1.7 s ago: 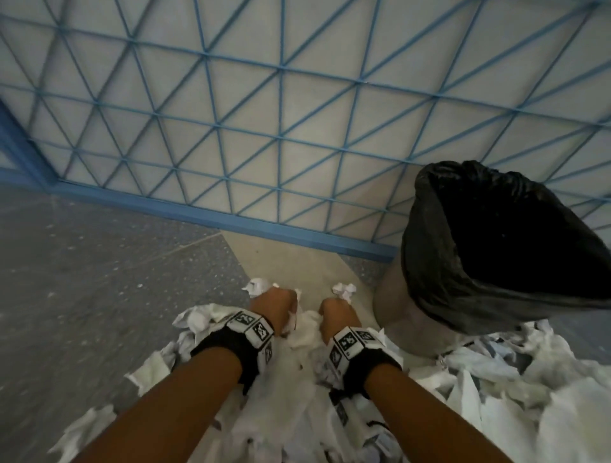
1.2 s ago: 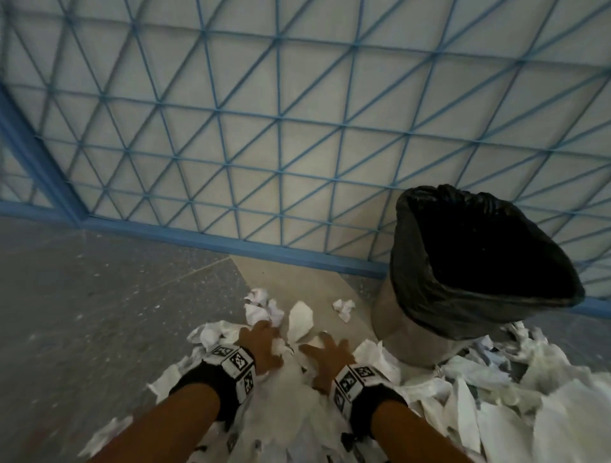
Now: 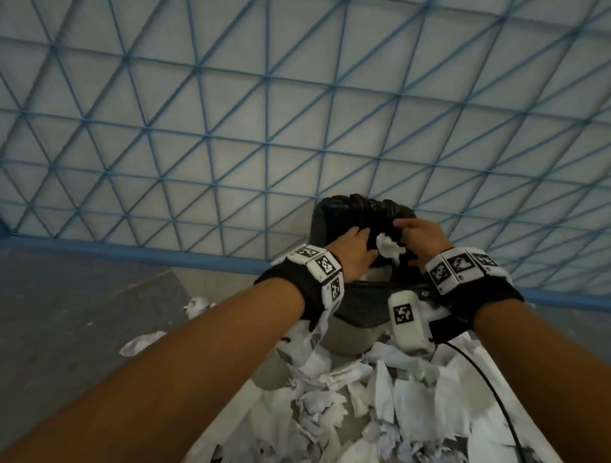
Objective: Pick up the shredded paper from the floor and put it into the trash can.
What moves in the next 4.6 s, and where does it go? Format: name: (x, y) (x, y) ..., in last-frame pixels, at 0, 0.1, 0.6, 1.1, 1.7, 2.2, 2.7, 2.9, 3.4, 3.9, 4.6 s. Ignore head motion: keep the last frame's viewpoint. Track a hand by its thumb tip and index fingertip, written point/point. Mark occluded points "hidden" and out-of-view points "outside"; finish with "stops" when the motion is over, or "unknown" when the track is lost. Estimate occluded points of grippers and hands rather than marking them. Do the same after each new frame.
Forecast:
crumpled white paper wad: (197, 306) (199, 308) (209, 316) (216, 311) (264, 174) hidden hidden hidden hidden hidden hidden
small crumpled paper scrap: hidden hidden (276, 308) (258, 326) (314, 171) hidden hidden hidden hidden hidden hidden
bunch of torn white paper pieces: hidden hidden hidden hidden hidden hidden (176, 344) (180, 345) (196, 324) (224, 350) (246, 266)
left hand: (374, 250)/(366, 229) (363, 230)/(368, 216) (204, 317)/(210, 293) (241, 341)/(243, 321) (278, 175)/(266, 166) (349, 247)/(356, 205) (171, 356)/(183, 318) (168, 377)/(181, 346) (186, 337)/(183, 332) (212, 356)/(212, 345) (232, 265)/(234, 261)
right hand: (401, 237)/(391, 227) (399, 231)/(388, 217) (273, 315)/(261, 304) (252, 352)/(247, 324) (295, 194)/(292, 178) (385, 237)/(391, 203) (233, 347)/(225, 328) (205, 375)/(205, 348) (266, 333)/(261, 328) (276, 383)/(272, 358) (254, 273)/(251, 253)

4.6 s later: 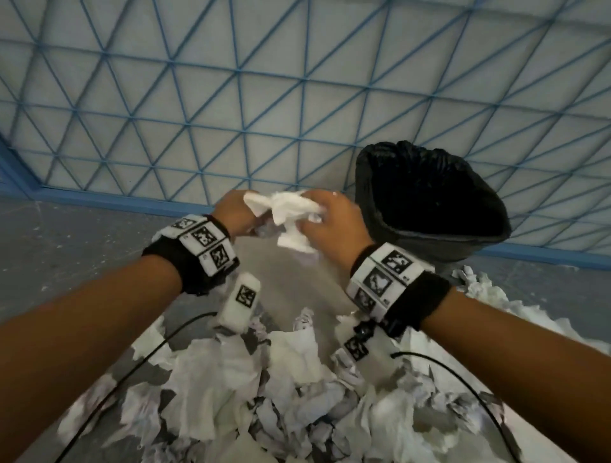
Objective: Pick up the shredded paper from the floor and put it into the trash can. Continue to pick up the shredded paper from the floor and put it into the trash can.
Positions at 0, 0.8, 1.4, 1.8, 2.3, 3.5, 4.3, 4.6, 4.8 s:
bunch of torn white paper pieces: (286, 215) (412, 219) hidden hidden hidden hidden hidden hidden hidden
large wad of crumpled white paper: (294, 353) (294, 353) (299, 350) (237, 300) (175, 355) (441, 189) hidden hidden hidden
left hand: (270, 215)/(272, 210) (366, 192)/(357, 182) (285, 366)/(283, 341) (232, 303)/(232, 293) (177, 362)/(171, 337) (427, 187)/(423, 183) (174, 348)/(182, 314) (157, 410)/(131, 372) (172, 396)/(169, 377)
right hand: (299, 221)/(294, 200) (402, 182)/(432, 139) (327, 350)/(302, 325) (270, 324)/(262, 313) (212, 374)/(202, 360) (464, 193)/(454, 177) (234, 381)/(215, 362) (216, 455)/(198, 425) (230, 412)/(222, 394)

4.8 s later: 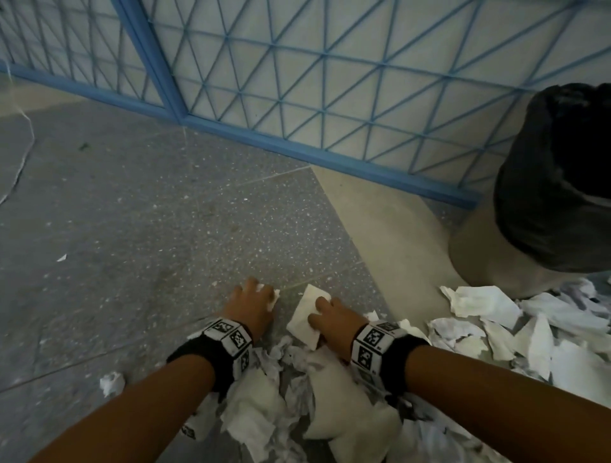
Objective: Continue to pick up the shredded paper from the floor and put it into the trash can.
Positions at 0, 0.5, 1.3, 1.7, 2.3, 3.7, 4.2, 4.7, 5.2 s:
bunch of paper scraps with a flat piece: (304, 320) (294, 334) (341, 276) (582, 120) (577, 192) (577, 192) (577, 192) hidden hidden
bunch of crumpled paper strips: (482, 305) (482, 305) (482, 305) (482, 305) (482, 305) (425, 335) (433, 283) outside (609, 186)
left hand: (273, 309)/(271, 293) (271, 383)/(270, 327) (307, 268)/(319, 258) (514, 116)/(553, 89) outside (409, 378)/(416, 319) (419, 300)/(433, 279) outside outside
right hand: (320, 339)/(313, 322) (312, 378)/(299, 322) (359, 291)/(347, 238) outside outside (427, 370)/(410, 311) (465, 290)/(455, 275) outside outside

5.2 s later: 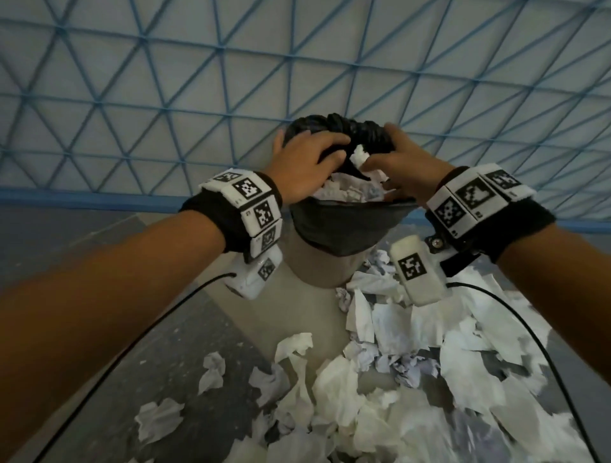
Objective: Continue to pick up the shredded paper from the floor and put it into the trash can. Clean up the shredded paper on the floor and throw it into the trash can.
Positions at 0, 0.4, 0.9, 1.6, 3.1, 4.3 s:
bunch of crumpled white paper: hidden outside outside (197, 419) (342, 179) (342, 179)
left hand: (344, 151)/(348, 137) (175, 328)/(183, 299) outside/(178, 441) (165, 425)/(203, 371) (344, 157)/(333, 139) outside
right hand: (362, 162)/(379, 127) (246, 292)/(231, 269) (215, 390)/(195, 376) (258, 462)/(236, 461) (370, 143)/(366, 123) (154, 455)/(146, 449)

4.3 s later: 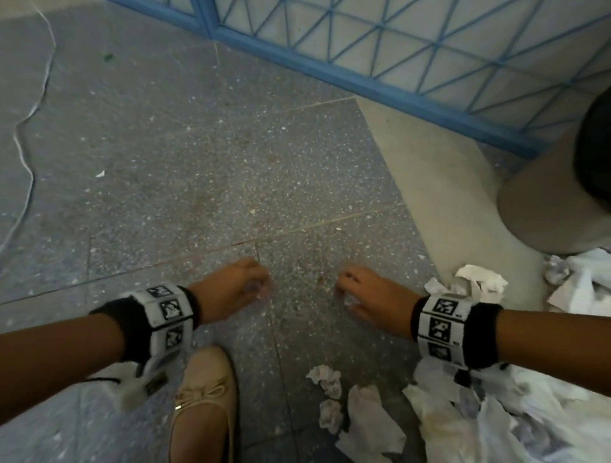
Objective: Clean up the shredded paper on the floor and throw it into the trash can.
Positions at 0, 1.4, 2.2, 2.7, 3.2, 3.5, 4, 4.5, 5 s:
handful of small paper scraps: (346, 406) (364, 405) (392, 284) outside outside stops
bundle of torn white paper: hidden hidden hidden (520, 332) (520, 332) (520, 332) (500, 321) (470, 337) (439, 320)
left hand: (262, 292)/(266, 297) (340, 438)/(359, 421) (396, 275)/(406, 254) outside outside (516, 276)/(511, 249) (454, 286)/(466, 287) (427, 346)/(449, 291) (405, 352)/(432, 322)
right hand: (348, 300)/(339, 293) (385, 389)/(366, 378) (403, 293)/(396, 289) outside outside (607, 284)/(583, 276) (560, 324)/(538, 314) (534, 336)/(509, 325) (470, 360)/(437, 334)

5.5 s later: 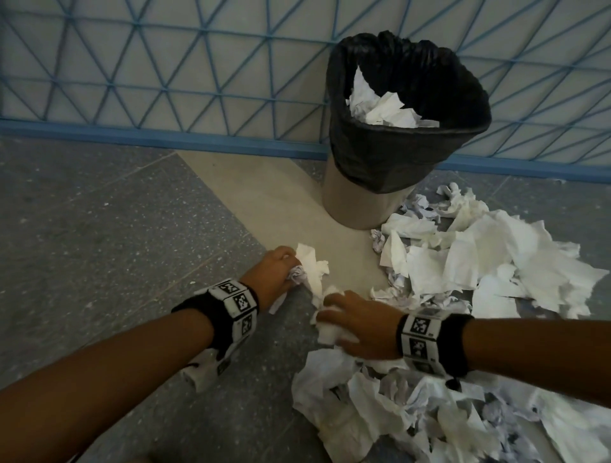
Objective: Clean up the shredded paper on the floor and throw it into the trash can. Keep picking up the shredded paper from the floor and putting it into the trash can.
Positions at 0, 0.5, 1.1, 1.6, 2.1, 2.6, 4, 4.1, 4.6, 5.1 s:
bundle of torn white paper: (313, 291) (318, 297) (424, 70) (412, 102) (388, 116) (392, 109) (392, 109) (392, 109) hidden hidden
handful of crumpled paper scraps: hidden hidden hidden hidden hidden (401, 245) (427, 187) (449, 132) (400, 103) (391, 98)
torn white paper sheet: hidden hidden hidden hidden hidden (477, 211) (509, 137) (555, 67) (416, 106) (429, 127)
left hand: (297, 279)/(298, 265) (309, 278)/(310, 275) (418, 42)/(411, 22) (402, 115)/(389, 111) (396, 76)/(404, 69) (301, 245)/(318, 227) (441, 196)/(444, 182) (460, 140)/(465, 120) (402, 115)/(389, 95) (375, 125)/(378, 127)
right hand: (335, 344)/(312, 314) (335, 365)/(302, 348) (464, 99)/(449, 70) (424, 99)/(419, 85) (396, 134)/(390, 119) (505, 163)/(503, 151) (508, 122)/(513, 118) (533, 63)/(541, 54) (412, 121)/(408, 85) (406, 128)/(397, 129)

